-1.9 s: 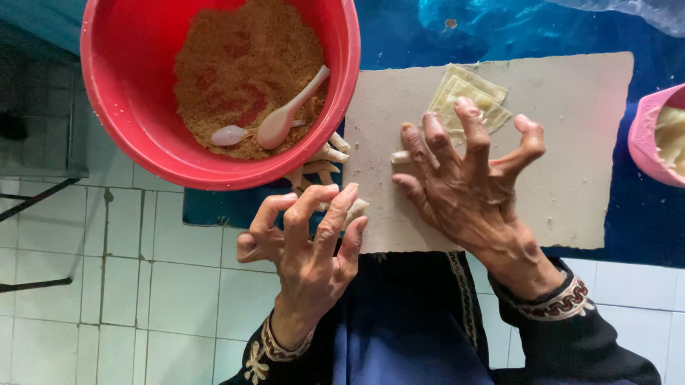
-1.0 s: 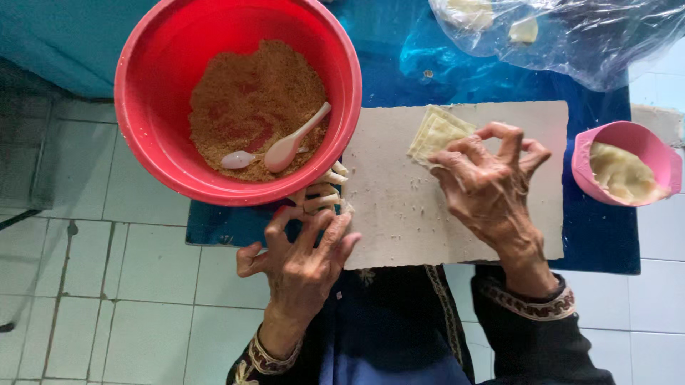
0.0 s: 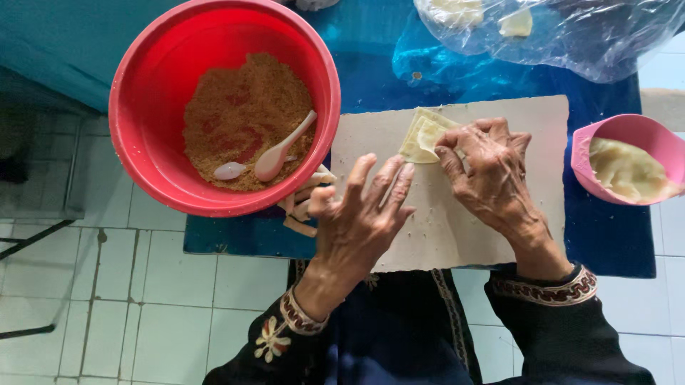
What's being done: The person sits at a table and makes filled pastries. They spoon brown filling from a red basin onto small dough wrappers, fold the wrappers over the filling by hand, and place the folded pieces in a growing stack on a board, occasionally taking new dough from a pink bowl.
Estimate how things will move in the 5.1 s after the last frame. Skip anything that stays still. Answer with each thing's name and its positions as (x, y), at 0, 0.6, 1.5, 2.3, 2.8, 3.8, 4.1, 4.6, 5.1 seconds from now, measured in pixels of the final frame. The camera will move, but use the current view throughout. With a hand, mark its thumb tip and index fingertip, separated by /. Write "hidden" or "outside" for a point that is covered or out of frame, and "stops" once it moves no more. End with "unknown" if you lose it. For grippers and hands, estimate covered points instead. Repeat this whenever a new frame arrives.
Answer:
white plastic soup spoon: (281, 150) (281, 150) (281, 150) (267, 118) (262, 121) (425, 217) (423, 224) (438, 229) (439, 217)
triangular dough wrapper: (432, 138) (505, 110) (406, 229) stops
left hand: (406, 206)/(402, 170) (415, 192)/(417, 152) (385, 238)/(381, 229) (386, 238)/(386, 214) (386, 235)/(382, 211) (374, 242)/(369, 221) (372, 239)/(368, 227) (373, 236)/(371, 228) (377, 234)/(373, 226)
right hand: (438, 153)/(441, 144) (523, 88)/(526, 94) (358, 155)/(351, 142) (273, 110)/(286, 111) (270, 103)/(272, 110) (455, 225)/(442, 210) (453, 233)/(436, 215) (468, 237)/(448, 223) (467, 225)/(454, 210)

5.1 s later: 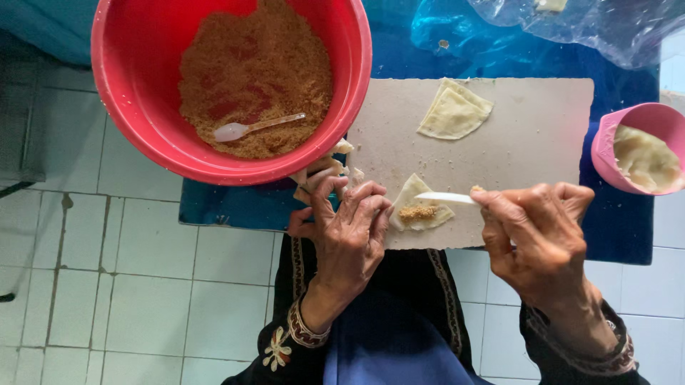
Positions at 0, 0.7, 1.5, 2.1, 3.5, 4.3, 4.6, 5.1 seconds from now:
white plastic soup spoon: (452, 198) (280, 126) stops
triangular dough wrapper: (418, 207) (418, 207) (413, 205) (409, 201) (408, 190) stops
left hand: (386, 212)/(385, 204) (402, 220)/(393, 206) (396, 218)/(402, 193) (391, 230)/(399, 219) (392, 207)/(407, 193) (392, 205)/(399, 194) (395, 205)/(407, 190) (388, 203)/(403, 182)
right hand: (484, 207)/(477, 191) (458, 199)/(458, 187) (432, 228)/(428, 216) (421, 223)/(420, 210) (417, 206)/(420, 196) stops

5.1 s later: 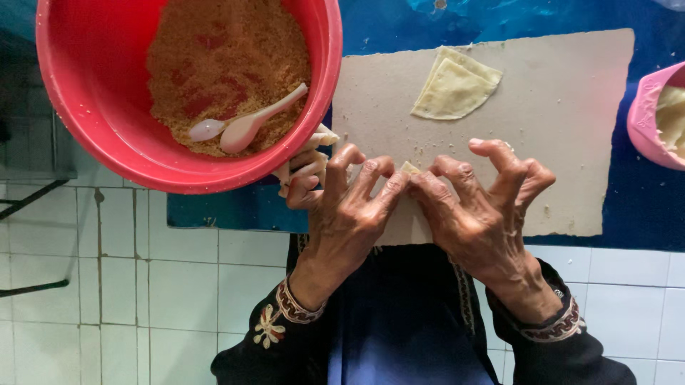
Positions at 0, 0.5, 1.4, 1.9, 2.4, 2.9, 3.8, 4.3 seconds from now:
triangular dough wrapper: (457, 87) (457, 87) (457, 87) (453, 84) (451, 77) (473, 55) (419, 189) (418, 191)
left hand: (386, 193)/(400, 170) (364, 183)/(373, 154) (339, 224)/(321, 197) (359, 226)/(348, 204) (407, 191)/(405, 152) (440, 157)/(430, 108) (398, 216)/(390, 206) (393, 204)/(400, 186)
right hand: (419, 191)/(419, 180) (406, 185)/(421, 150) (402, 129)/(403, 117) (452, 101)/(466, 107) (448, 104)/(454, 95) (502, 48)/(494, 50) (432, 215)/(430, 205) (304, 92)/(300, 92)

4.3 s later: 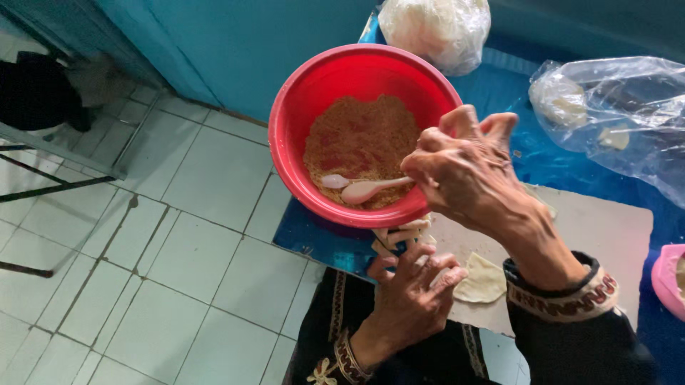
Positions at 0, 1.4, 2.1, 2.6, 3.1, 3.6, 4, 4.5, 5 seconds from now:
white plastic soup spoon: (376, 187) (429, 163) (494, 275) (490, 280) (511, 265) (387, 198) stops
left hand: (448, 287)/(461, 272) (445, 291)/(460, 266) (440, 289)/(444, 270) (440, 287)/(445, 270) (447, 287)/(450, 269) (450, 300)/(451, 272) (451, 298)/(453, 283) (446, 291)/(449, 282) (452, 278)/(453, 275)
right hand: (414, 179)/(411, 178) (461, 144)/(449, 151) (523, 280)/(520, 271) (530, 286)/(517, 278) (547, 275)/(541, 266) (495, 235)/(503, 211) (502, 282)/(507, 273) (495, 283)/(505, 280) (486, 291)/(497, 280)

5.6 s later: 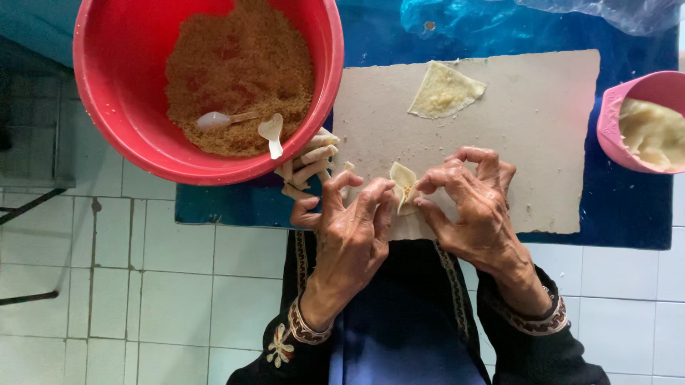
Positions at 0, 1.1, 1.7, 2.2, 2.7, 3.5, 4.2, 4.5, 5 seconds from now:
triangular dough wrapper: (404, 187) (401, 184) (397, 179) (399, 177) (397, 174) (399, 171) (387, 160) (383, 150) (358, 172)
left hand: (391, 201)/(393, 180) (389, 201)/(392, 192) (388, 194)/(394, 186) (389, 196)/(390, 187) (384, 191)/(390, 175) (381, 192)/(394, 171) (352, 192)/(345, 174) (314, 217)/(290, 203) (320, 198)/(288, 175)
right hand: (419, 201)/(423, 184) (412, 212)/(407, 196) (410, 186)/(408, 181) (414, 193)/(403, 182) (409, 188)/(400, 177) (413, 180)/(404, 174) (386, 174)/(390, 133) (392, 151)/(383, 135) (321, 162)/(319, 150)

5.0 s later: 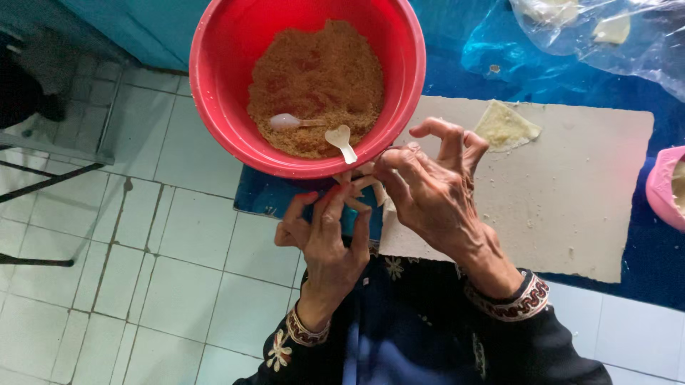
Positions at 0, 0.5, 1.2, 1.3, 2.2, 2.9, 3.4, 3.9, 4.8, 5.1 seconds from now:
white plastic soup spoon: (341, 141) (341, 141) (341, 141) (341, 141) (341, 141) (341, 141) (341, 141) (341, 141) (377, 78) (381, 100)
triangular dough wrapper: (410, 190) (382, 208) hidden hidden hidden hidden hidden hidden hidden hidden
triangular dough wrapper: (504, 127) (504, 127) (504, 127) (504, 127) (496, 128) (478, 118) (483, 199) (494, 214) stops
left hand: (367, 208)/(345, 182) (385, 212)/(374, 198) (368, 188)/(353, 165) (368, 192)/(354, 167) (367, 225)/(353, 206) (401, 239)/(389, 215) (452, 216)/(452, 190) (460, 216)/(459, 204) (468, 223)/(464, 194) (465, 229)/(461, 197)
right hand: (377, 175)/(380, 163) (392, 224)/(393, 203) (531, 141)/(539, 126) (526, 144)/(544, 125) (509, 134)/(524, 121) (489, 113)/(496, 104) (504, 204)/(511, 195) (535, 210)/(550, 197) (413, 81)/(392, 56) (400, 85)/(398, 76)

